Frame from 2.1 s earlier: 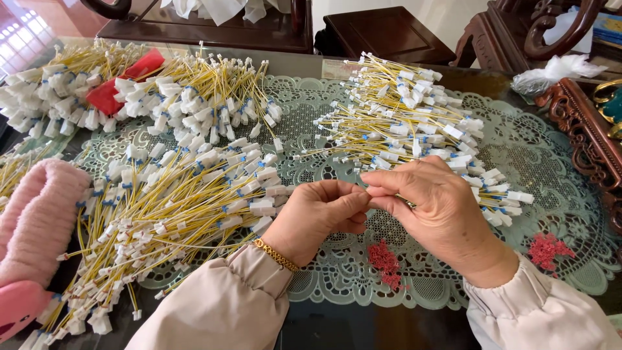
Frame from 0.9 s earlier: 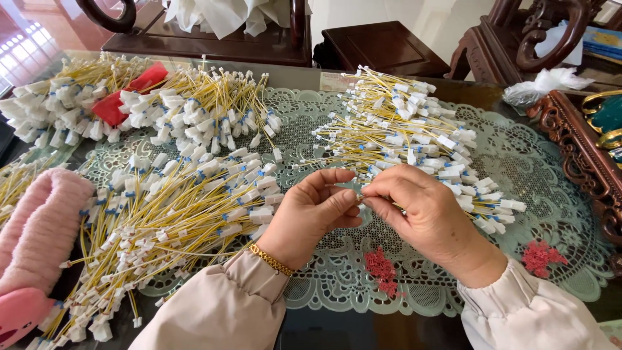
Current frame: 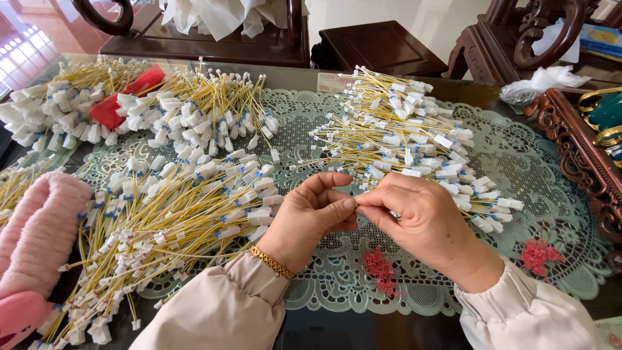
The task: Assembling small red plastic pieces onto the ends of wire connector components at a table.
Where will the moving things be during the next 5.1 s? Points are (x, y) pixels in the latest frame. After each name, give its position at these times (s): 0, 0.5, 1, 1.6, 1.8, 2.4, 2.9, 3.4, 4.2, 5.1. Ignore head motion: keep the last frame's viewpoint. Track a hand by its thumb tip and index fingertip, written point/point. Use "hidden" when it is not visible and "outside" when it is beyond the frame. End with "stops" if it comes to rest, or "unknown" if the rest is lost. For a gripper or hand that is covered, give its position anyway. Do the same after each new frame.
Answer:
yellow wire with white connectors: (387, 209) (392, 206) (312, 189) (301, 209) (301, 209) (304, 177) hidden hidden hidden hidden
yellow wire with white connectors: hidden hidden hidden hidden hidden hidden (385, 141) (393, 194) (387, 207) (389, 212)
left hand: (350, 203)/(349, 185) (355, 208)/(353, 181) (262, 196)/(266, 174) (162, 227)/(167, 213) (276, 227)/(297, 204) (275, 188)/(299, 180) (254, 205)/(257, 181) (356, 198)/(363, 188) (344, 207)/(350, 200) (343, 206)/(350, 207)
right hand: (361, 208)/(358, 205) (372, 206)/(361, 206) (412, 171)/(404, 159) (403, 177)/(406, 170) (404, 167)/(403, 171) (384, 161)/(390, 162) (394, 141)/(391, 146) (426, 204)/(422, 202) (413, 208)/(414, 203) (419, 217)/(417, 211)

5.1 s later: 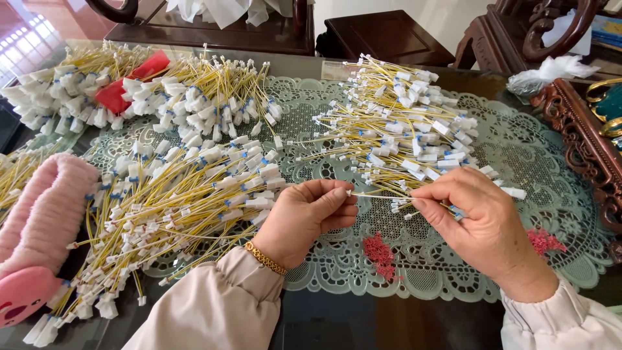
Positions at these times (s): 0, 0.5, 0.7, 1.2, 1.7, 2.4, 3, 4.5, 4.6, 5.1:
yellow wire with white connectors: (389, 197) (388, 195) (385, 198) (383, 207) (386, 203) (359, 196) (361, 195) (362, 195) (368, 193) (358, 199)
left hand: (343, 191)/(350, 193) (345, 190)/(349, 200) (347, 189)/(345, 199) (338, 184)/(343, 187) (345, 191)/(348, 192) (342, 186)/(346, 190) (344, 187)/(343, 182) (353, 195)/(353, 182) (349, 193)/(347, 179) (350, 193)/(353, 176)
right hand: (417, 202)/(416, 196) (415, 198)/(412, 203) (409, 201)/(408, 204) (402, 281)/(406, 277) (409, 251)/(415, 255) (362, 187)/(356, 192) (361, 195)/(351, 190) (357, 202)/(349, 187) (355, 197)/(352, 183) (352, 200)/(352, 204)

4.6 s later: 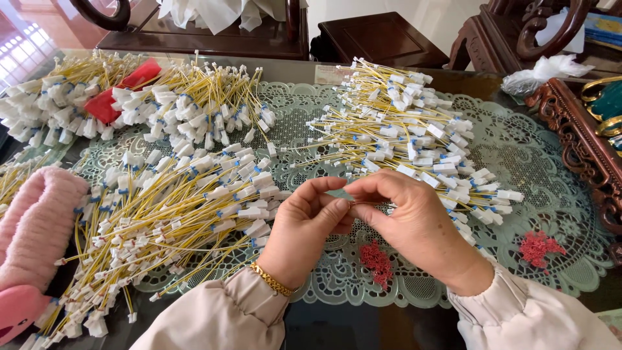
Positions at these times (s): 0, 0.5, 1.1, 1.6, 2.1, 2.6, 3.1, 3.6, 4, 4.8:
yellow wire with white connectors: (364, 202) (355, 209) (376, 207) (322, 169) hidden hidden hidden hidden hidden hidden
yellow wire with white connectors: hidden hidden hidden hidden hidden (361, 158) (389, 209) (387, 203) (364, 197) (368, 200)
left hand: (345, 202)/(343, 188) (346, 203)/(349, 185) (344, 205)/(345, 181) (278, 178)/(283, 155) (115, 209)/(107, 188) (315, 189)/(317, 165) (333, 210)/(345, 201) (329, 204)/(334, 204) (323, 189)/(322, 198) (327, 197)/(325, 205)
right hand: (352, 207)/(349, 193) (348, 211)/(349, 216) (358, 211)/(350, 211) (391, 159)/(387, 145) (395, 148)/(387, 145) (366, 158)/(368, 155) (435, 217)/(430, 201) (444, 208)/(427, 209) (400, 218)/(399, 204) (399, 238)/(392, 234)

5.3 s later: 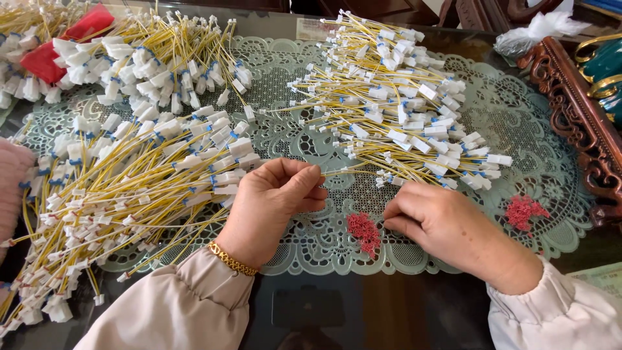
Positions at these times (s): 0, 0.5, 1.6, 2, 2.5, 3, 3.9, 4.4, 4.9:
yellow wire with white connectors: (360, 172) (350, 172) (339, 176) (336, 179) (335, 183) (335, 189) (334, 188) (339, 195) (346, 183)
left hand: (317, 170)/(316, 179) (321, 173)/(318, 182) (331, 184)/(336, 183) (330, 183)/(332, 182) (330, 185)/(332, 187) (332, 187)/(334, 197) (329, 184)/(336, 193) (336, 187)/(338, 192) (324, 183)/(327, 183)
right hand: (384, 224)/(390, 221) (362, 182)/(366, 188) (341, 185)/(332, 177) (336, 184)/(326, 175) (336, 187)/(332, 182) (338, 197)/(330, 186) (337, 193)/(329, 185) (347, 195)/(337, 183) (338, 189)/(334, 181)

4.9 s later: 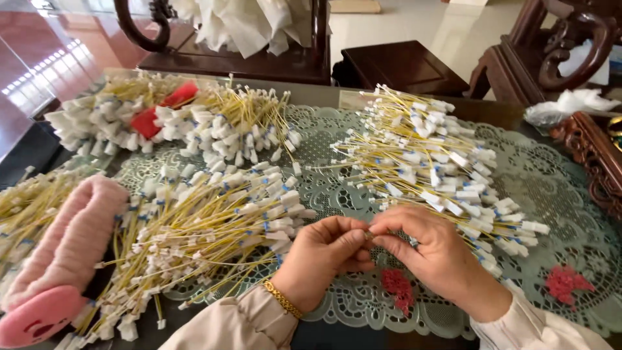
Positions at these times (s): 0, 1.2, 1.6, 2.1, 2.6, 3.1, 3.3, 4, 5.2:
left hand: (363, 234)/(366, 233) (360, 232)/(367, 240) (362, 234)/(367, 242) (359, 231)/(364, 239) (361, 233)/(365, 241) (360, 231)/(366, 238) (360, 231)/(364, 238) (361, 231)/(366, 239) (147, 236)/(132, 218)
right hand: (378, 240)/(374, 233) (377, 242)/(377, 237) (376, 244)/(372, 235) (372, 241)/(372, 235) (374, 238)/(370, 229) (374, 239)/(375, 233) (375, 240)/(375, 232) (378, 237)/(373, 239) (423, 170)/(427, 160)

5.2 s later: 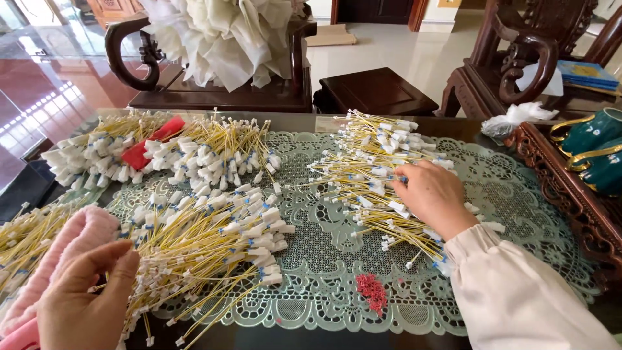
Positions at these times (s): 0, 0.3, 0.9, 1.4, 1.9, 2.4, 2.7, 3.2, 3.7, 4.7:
yellow wire with white connectors: (391, 178) (398, 171) (410, 174) (408, 177) (392, 186) (394, 196) (396, 195) (392, 194) (385, 208) (377, 230)
left hand: (138, 258)/(124, 242) (208, 252)/(205, 235) (356, 241)/(355, 220) (349, 231)/(350, 211) (343, 221)/(343, 203) (347, 221)/(347, 205) (375, 213)/(370, 193) (350, 196)/(345, 175) (348, 215)/(356, 208) (346, 218)/(345, 227)
right hand: (393, 184)/(397, 175) (408, 183)/(405, 168) (425, 182)/(422, 182) (423, 187)/(428, 204) (410, 194)/(407, 188) (416, 200)/(412, 201) (417, 200)/(411, 198) (422, 205)/(416, 206) (411, 208)/(407, 215) (408, 284)/(409, 280)

